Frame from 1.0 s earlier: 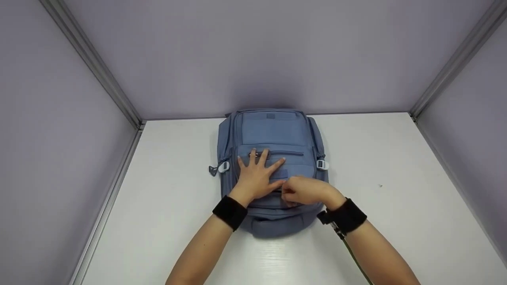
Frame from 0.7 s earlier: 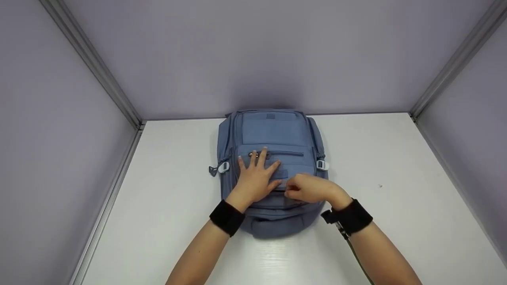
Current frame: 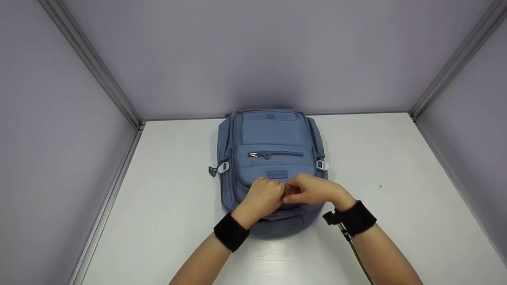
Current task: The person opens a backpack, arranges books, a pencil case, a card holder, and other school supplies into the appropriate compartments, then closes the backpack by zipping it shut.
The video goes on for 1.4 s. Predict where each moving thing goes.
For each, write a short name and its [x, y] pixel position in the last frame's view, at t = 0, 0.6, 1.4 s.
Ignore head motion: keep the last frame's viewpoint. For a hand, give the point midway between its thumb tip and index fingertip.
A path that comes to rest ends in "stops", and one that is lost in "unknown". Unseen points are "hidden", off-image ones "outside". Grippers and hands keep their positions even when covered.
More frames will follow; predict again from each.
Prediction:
left hand: [281, 194] [279, 192] [247, 193]
right hand: [288, 198] [292, 189] [295, 190]

